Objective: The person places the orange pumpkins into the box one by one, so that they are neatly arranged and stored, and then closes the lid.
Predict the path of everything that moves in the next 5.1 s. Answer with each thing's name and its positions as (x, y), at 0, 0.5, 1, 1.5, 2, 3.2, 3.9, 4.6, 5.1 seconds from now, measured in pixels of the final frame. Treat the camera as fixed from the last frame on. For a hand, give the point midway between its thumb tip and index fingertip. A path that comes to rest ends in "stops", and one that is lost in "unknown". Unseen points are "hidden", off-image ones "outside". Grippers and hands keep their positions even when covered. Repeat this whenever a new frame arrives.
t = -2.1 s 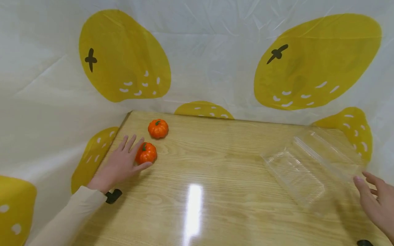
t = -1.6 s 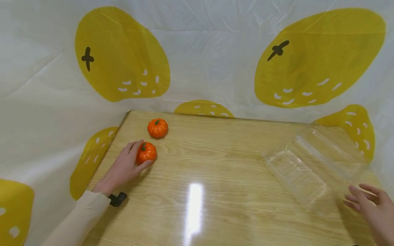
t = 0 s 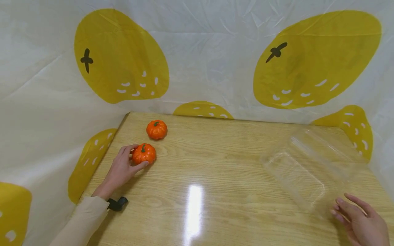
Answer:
small orange pumpkin: (144, 154) (144, 154) (144, 154) (144, 154) (144, 154) (147, 154) (153, 152) (164, 152) (172, 152)
clear plastic clamshell box: (312, 167) (305, 168) (298, 167) (288, 166) (276, 164) (251, 160) (236, 157) (227, 157) (221, 155)
left hand: (145, 155) (145, 155) (145, 155) (146, 155) (146, 154) (149, 153) (155, 152) (166, 152) (173, 152)
right hand: (348, 195) (347, 196) (343, 195) (333, 191) (321, 184) (293, 172) (276, 167) (266, 164) (260, 161)

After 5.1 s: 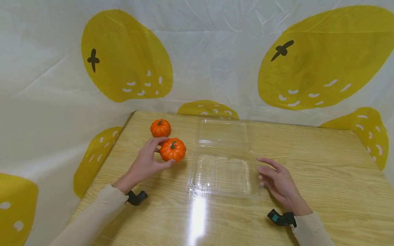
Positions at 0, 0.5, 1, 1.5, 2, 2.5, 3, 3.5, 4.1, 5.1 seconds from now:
small orange pumpkin: (173, 150) (182, 152) (191, 154) (201, 156) (211, 156) (218, 158) (223, 161) (228, 164) (233, 167) (237, 169)
left hand: (175, 151) (184, 153) (194, 156) (204, 157) (215, 157) (222, 159) (227, 162) (232, 164) (238, 167) (243, 170)

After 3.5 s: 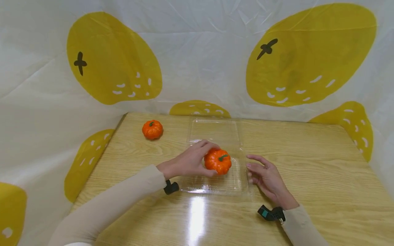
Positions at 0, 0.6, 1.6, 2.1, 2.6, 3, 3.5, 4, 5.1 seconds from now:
small orange pumpkin: (218, 162) (223, 165) (226, 167) (229, 168) stops
left hand: (222, 162) (227, 164) (233, 167) (235, 168) (234, 167) (232, 162) (227, 153) (218, 147) (192, 136)

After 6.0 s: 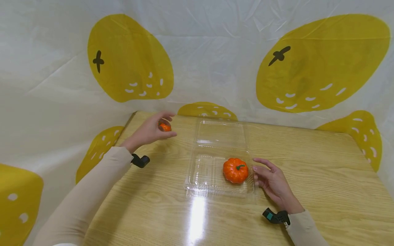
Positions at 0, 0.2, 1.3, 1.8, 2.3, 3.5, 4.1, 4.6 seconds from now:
left hand: (179, 125) (174, 124) (164, 124) (163, 125) (161, 124) (163, 127) (164, 127) (170, 128)

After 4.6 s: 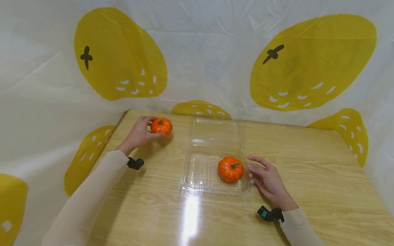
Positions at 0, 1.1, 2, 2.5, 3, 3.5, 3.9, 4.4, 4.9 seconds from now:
small orange pumpkin: (161, 127) (180, 135) (198, 150) (204, 158) (205, 162) (205, 165) (205, 167) (208, 169) (208, 169)
left hand: (163, 127) (183, 136) (201, 151) (207, 159) (210, 163) (210, 165) (210, 167) stops

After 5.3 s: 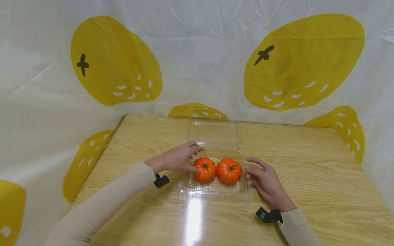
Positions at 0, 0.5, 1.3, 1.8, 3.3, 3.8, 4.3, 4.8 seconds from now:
left hand: (206, 162) (203, 150) (189, 131) (185, 127) (191, 130) (190, 129) (190, 127) (190, 125)

